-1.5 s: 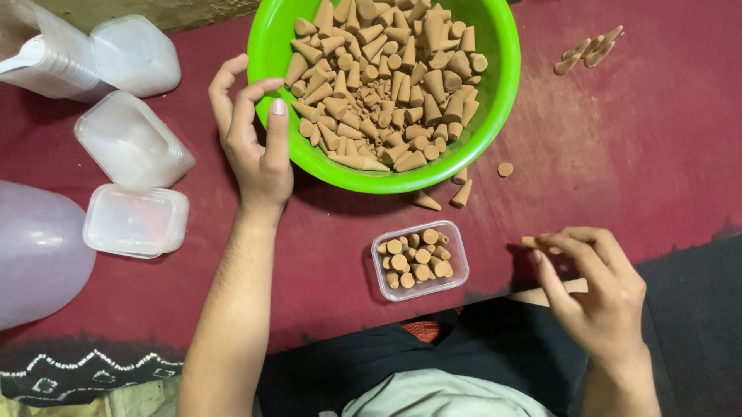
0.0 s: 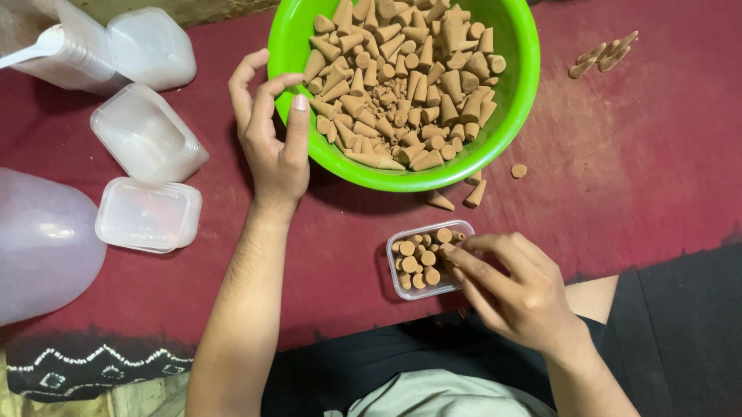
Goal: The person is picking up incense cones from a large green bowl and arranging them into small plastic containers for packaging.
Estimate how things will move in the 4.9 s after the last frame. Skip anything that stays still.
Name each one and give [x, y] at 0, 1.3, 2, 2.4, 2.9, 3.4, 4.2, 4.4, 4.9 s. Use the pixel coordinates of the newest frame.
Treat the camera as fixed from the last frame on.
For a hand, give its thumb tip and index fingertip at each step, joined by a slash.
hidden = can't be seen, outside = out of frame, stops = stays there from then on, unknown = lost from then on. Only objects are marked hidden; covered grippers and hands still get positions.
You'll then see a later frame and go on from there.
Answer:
small clear plastic container of cones: [431, 259] [431, 259] [480, 262] [481, 263] [482, 267] [479, 265] [492, 265] [485, 264] [482, 264]
brown incense cone: [475, 195] [547, 210] [574, 223] [522, 243] [501, 241] [491, 246] hidden hidden hidden
left hand: [298, 100]/[303, 82] [441, 310]/[397, 243] [491, 292]/[470, 233] [491, 291]/[483, 261] [491, 283]/[490, 263] [483, 285]/[486, 262] [490, 318]/[456, 237] [460, 276]/[449, 235] [453, 209]/[466, 194]
right hand: [457, 269]/[452, 249] [540, 219]/[548, 210] [580, 225]/[591, 222] [528, 259]/[536, 247] [513, 258]/[504, 238] [502, 259]/[493, 239] [523, 244]/[523, 216] [489, 242]/[493, 226] [490, 243]/[494, 230]

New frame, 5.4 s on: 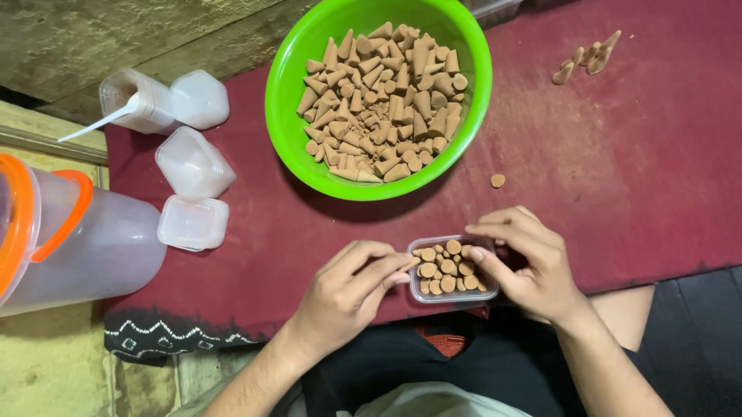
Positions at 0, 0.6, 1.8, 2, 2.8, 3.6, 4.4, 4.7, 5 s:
brown incense cone: [408, 264] [421, 282] [421, 279] [421, 280] hidden hidden hidden hidden hidden
brown incense cone: [497, 181] [497, 181] [497, 181] [497, 181] [497, 181] [497, 181] [497, 181] [492, 177] [498, 199]
left hand: [406, 274]/[408, 259] [422, 288]/[421, 280] [426, 302]/[416, 282] [424, 300]/[412, 269] [430, 189]/[446, 166] [359, 210]/[378, 200] [357, 228]/[355, 216] [370, 234]/[371, 223] [369, 234]/[375, 223]
right hand: [470, 251]/[469, 231] [441, 309]/[432, 269] [443, 300]/[457, 283] [451, 298]/[457, 282] [458, 308]/[466, 280] [450, 309]/[453, 274] [504, 225]/[505, 204] [493, 188]/[482, 168] [490, 199]/[488, 192]

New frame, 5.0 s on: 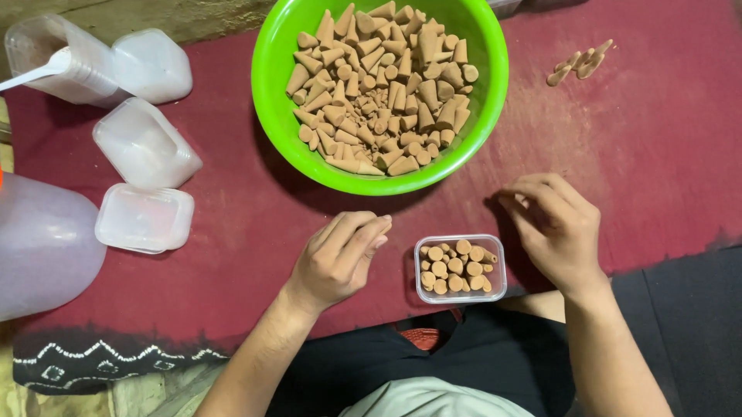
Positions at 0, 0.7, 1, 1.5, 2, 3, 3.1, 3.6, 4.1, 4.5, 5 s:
brown incense cone: hidden hidden hidden hidden [422, 262] [442, 254] [443, 253] hidden hidden hidden hidden
brown incense cone: [501, 197] [481, 265] [487, 270] hidden hidden hidden hidden hidden hidden hidden hidden
brown incense cone: hidden hidden hidden hidden hidden hidden hidden hidden hidden [331, 86] [466, 262]
left hand: [385, 233]/[391, 221] [381, 232]/[387, 223] [382, 235]/[387, 225] [387, 239]/[389, 227] [421, 267]/[421, 267] [430, 267]/[439, 259] [446, 272]/[435, 262] [450, 321]/[430, 259] [317, 94]/[318, 78] [336, 88]/[334, 89] [459, 264]/[474, 247]
right hand: [499, 197]/[500, 190] [507, 280]/[492, 253] [507, 280]/[504, 255] [514, 269]/[525, 249] [522, 236]/[533, 219] [529, 242]/[539, 223] [527, 243]/[536, 224] [499, 297]/[503, 255] [490, 282]/[491, 252] stops

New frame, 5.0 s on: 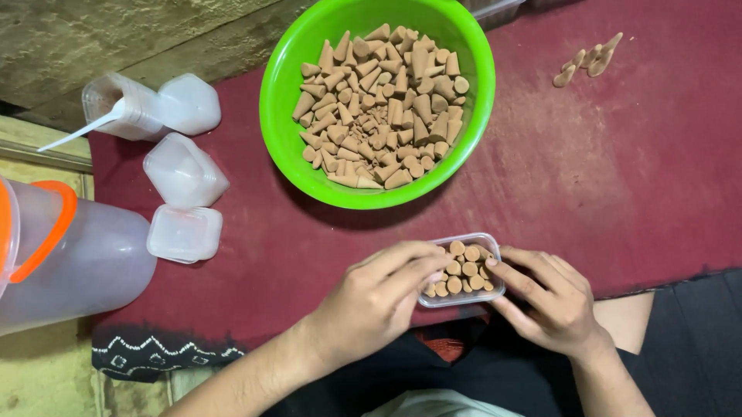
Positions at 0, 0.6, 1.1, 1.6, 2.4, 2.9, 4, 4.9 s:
brown incense cone: [442, 273] [464, 287] hidden hidden hidden hidden hidden hidden
left hand: [435, 275]/[448, 259] [465, 291]/[475, 280] [445, 316]/[431, 281] [436, 306]/[427, 277] [436, 307]/[426, 273] [435, 302]/[425, 269] [426, 304]/[419, 267] [377, 288]/[361, 252]
right hand: [489, 291]/[493, 262] [488, 289]/[493, 262] [465, 314]/[471, 290] [458, 306]/[457, 293] [451, 326]/[450, 293] [443, 305]/[447, 283] [448, 301]/[440, 278] [492, 304]/[494, 259]

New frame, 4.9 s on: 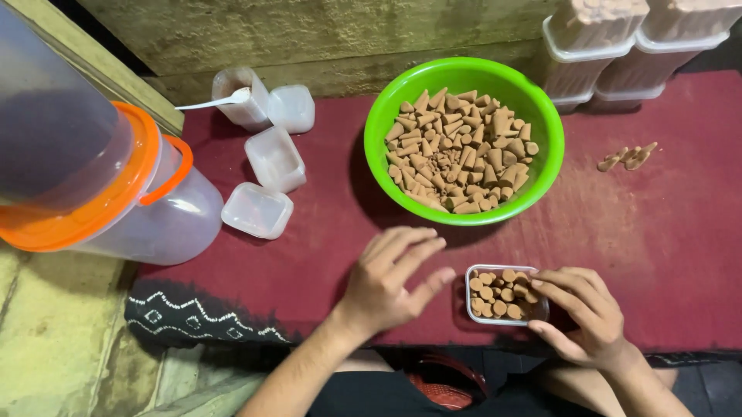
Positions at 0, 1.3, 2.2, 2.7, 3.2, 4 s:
brown incense cone: hidden [428, 120] [499, 275] [500, 277] hidden hidden
left hand: [454, 276]/[443, 245] [418, 122]/[432, 103] [491, 273]/[502, 271] [492, 281]/[494, 283] [497, 304]/[508, 267] [478, 318]/[468, 250]
right hand: [530, 323]/[539, 284] [528, 310]/[535, 266] [529, 305]/[532, 269] [526, 305]/[529, 270] [526, 301]/[525, 265] [487, 278]/[504, 273]

